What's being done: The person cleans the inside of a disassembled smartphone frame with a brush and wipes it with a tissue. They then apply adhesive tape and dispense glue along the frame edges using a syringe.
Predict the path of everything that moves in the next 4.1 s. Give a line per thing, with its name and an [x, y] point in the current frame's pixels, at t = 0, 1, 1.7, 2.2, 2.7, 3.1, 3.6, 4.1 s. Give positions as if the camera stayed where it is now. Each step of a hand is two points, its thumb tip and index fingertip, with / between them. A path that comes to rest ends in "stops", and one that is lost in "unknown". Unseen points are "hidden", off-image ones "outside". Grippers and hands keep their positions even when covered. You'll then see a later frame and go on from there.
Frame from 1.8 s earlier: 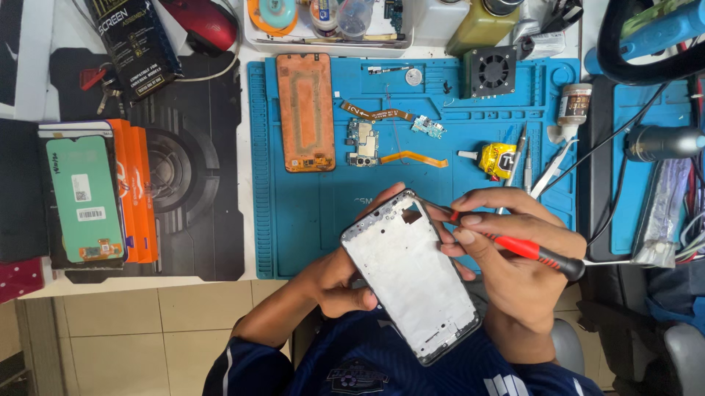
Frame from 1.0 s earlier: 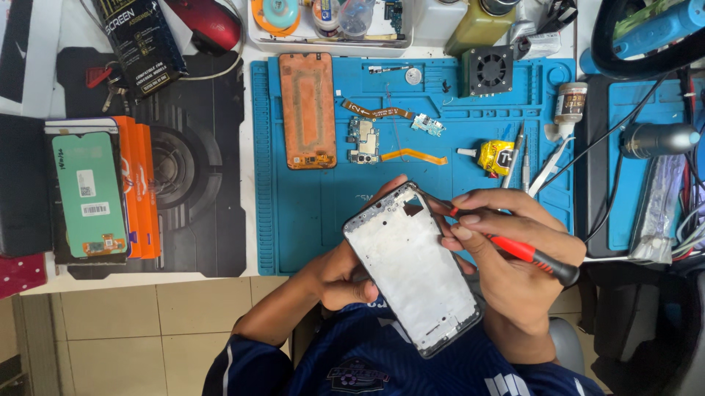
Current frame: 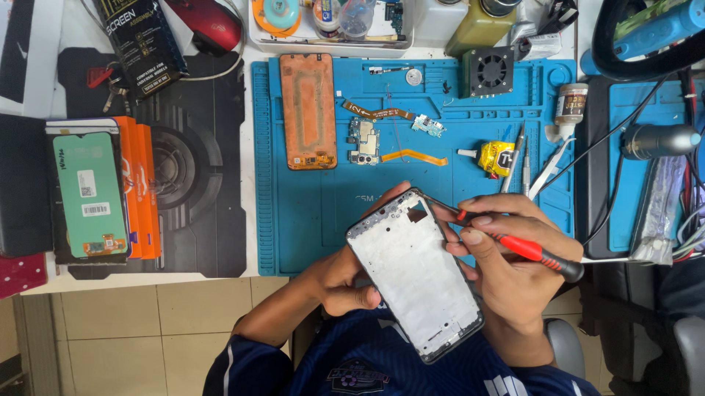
red and black screwdriver: [507, 242] [503, 250] [505, 253] [504, 253] [503, 257] [506, 258] [504, 255] [506, 246]
right hand: [465, 229]/[478, 225] [467, 233]/[473, 231] [474, 235]/[473, 233] [471, 236]/[472, 234] [466, 248]/[470, 245] [472, 245]/[473, 246] [466, 243]/[471, 243] [468, 230]/[475, 235]

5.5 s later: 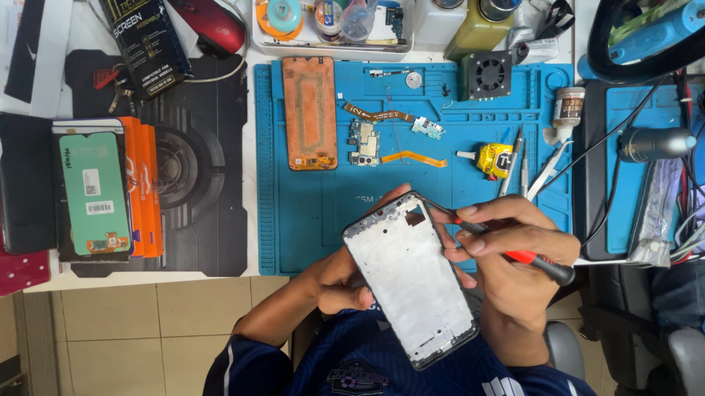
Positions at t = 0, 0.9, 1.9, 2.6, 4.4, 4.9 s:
silver smartphone frame with black rim: [411, 279] [411, 281] [411, 282] [351, 223] [323, 213] [386, 228]
red and black screwdriver: [501, 246] [501, 249] [505, 248] [566, 174] [466, 191] [466, 191]
left hand: [375, 304]/[404, 181] [376, 305]/[397, 186] [378, 306]/[402, 188] [296, 217]/[323, 125] [262, 182]/[340, 154] [335, 195]/[405, 166]
right hand: [465, 237]/[474, 242] [467, 239]/[475, 245] [466, 240]/[480, 244] [520, 172]/[520, 173] outside [492, 20]/outside

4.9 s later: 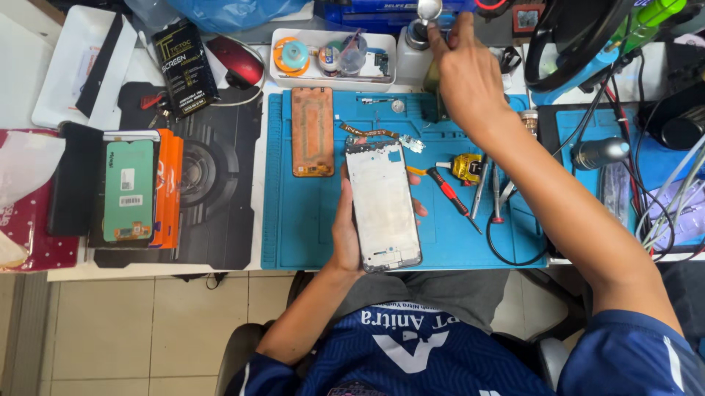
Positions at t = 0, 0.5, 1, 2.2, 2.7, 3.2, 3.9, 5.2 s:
silver smartphone frame with black rim: [383, 206] [412, 231] [435, 239] [427, 239] [435, 253] [442, 256] [429, 250] [432, 248]
black cleaning brush: hidden [497, 119] [503, 192] [511, 204] [515, 209] [511, 210] [505, 190] [506, 191]
left hand: [341, 176]/[396, 158] [369, 212]/[394, 162] [393, 222]/[418, 174] [385, 223]/[409, 180] [395, 235]/[421, 195] [406, 239]/[436, 201] [384, 224]/[411, 185] [394, 221]/[416, 184]
right hand: [456, 57]/[435, 20] [482, 115]/[477, 85] [506, 200]/[478, 180] [516, 216]/[484, 188] [523, 234]/[494, 196] [519, 225]/[496, 196] [514, 200]/[479, 175] [516, 215]/[479, 189]

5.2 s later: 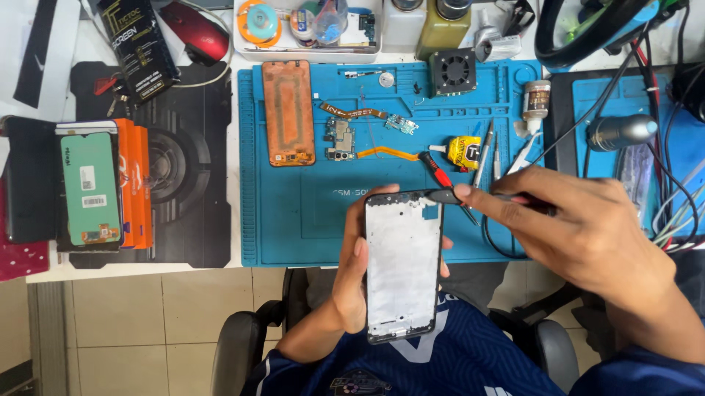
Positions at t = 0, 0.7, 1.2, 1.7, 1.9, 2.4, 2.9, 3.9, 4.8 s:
silver smartphone frame with black rim: [403, 266] [393, 234] [351, 200] [336, 197] [335, 199] [364, 227] [373, 227] [357, 178] [343, 188]
black cleaning brush: [496, 199] [484, 252] [494, 107] outside outside [467, 161] [476, 206] [485, 215] [475, 242]
left hand: [359, 238]/[393, 186] [350, 205]/[376, 156] [297, 186]/[315, 132] [288, 179]/[350, 142] [283, 184]/[350, 144] [308, 208]/[394, 186] [322, 213]/[369, 149] [293, 177]/[359, 119] [283, 234]/[319, 143]
right hand: [506, 225]/[463, 198] [488, 256]/[444, 243] [485, 116]/[466, 74] [442, 4]/outside [442, 5]/outside [459, 173]/[449, 156] [467, 228]/[449, 208] [476, 235]/[472, 219] [456, 253]/[455, 241]

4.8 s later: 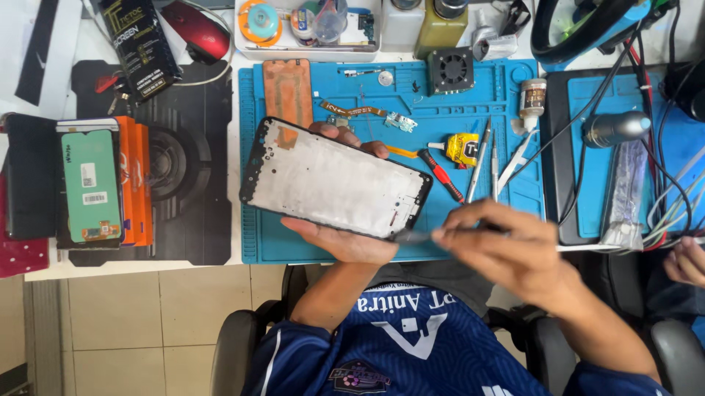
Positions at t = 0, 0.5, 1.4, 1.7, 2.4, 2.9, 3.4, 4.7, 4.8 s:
silver smartphone frame with black rim: [335, 180] [331, 182] [369, 158] [426, 187] [425, 199] [416, 212] [380, 222] [324, 175] [320, 176]
black cleaning brush: [465, 232] [460, 235] [443, 259] [454, 218] [450, 194] [434, 191] [456, 25] [339, 191] [336, 188]
left hand: [277, 225]/[311, 137] [272, 228]/[309, 141] [314, 164]/[345, 108] [376, 165]/[411, 115] [406, 161]/[446, 166] [396, 165]/[446, 178] [354, 178]/[410, 183] [271, 172]/[312, 121] [267, 170]/[308, 119]
right hand: [447, 243]/[446, 231] [438, 247]/[445, 237] [440, 269]/[418, 249] [465, 233]/[432, 202] [441, 229]/[406, 221] [428, 215]/[399, 211] [458, 62]/[441, 17] [352, 199]/[330, 174] [348, 194]/[326, 169]

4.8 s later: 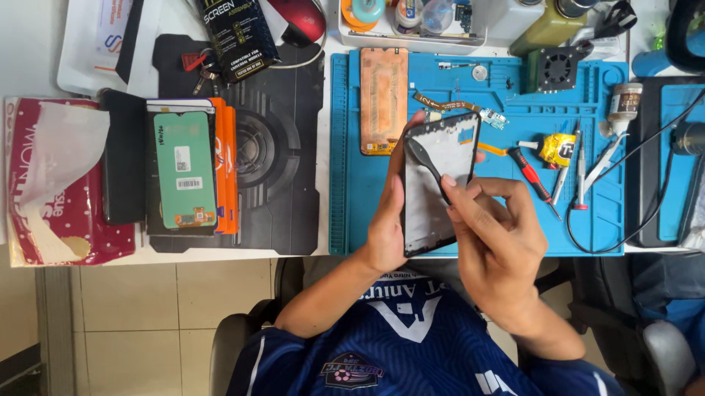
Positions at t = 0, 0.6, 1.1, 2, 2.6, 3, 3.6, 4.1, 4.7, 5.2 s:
silver smartphone frame with black rim: [438, 185] [445, 185] [462, 177] [417, 159] [406, 155] [419, 164] [403, 151] [404, 147] [404, 146] [394, 146]
black cleaning brush: [452, 198] [453, 212] [459, 222] [446, 226] [481, 215] [463, 241] [485, 201] [487, 220] [498, 213] [490, 213]
left hand: [387, 174]/[421, 120] [398, 179]/[426, 126] [414, 170]/[443, 116] [374, 151]/[418, 110] [357, 157]/[387, 110] [375, 172]/[373, 110] [359, 139]/[397, 96] [360, 133]/[410, 99] [357, 133]/[403, 94] [346, 151]/[378, 101]
right hand: [456, 204]/[450, 178] [451, 227]/[449, 194] [457, 230]/[457, 198] [448, 256]/[433, 216] [471, 227]/[474, 198] [454, 253]/[447, 220] [475, 224]/[474, 192] [481, 242]/[471, 206] [488, 231]/[487, 201] [476, 229]/[478, 198]

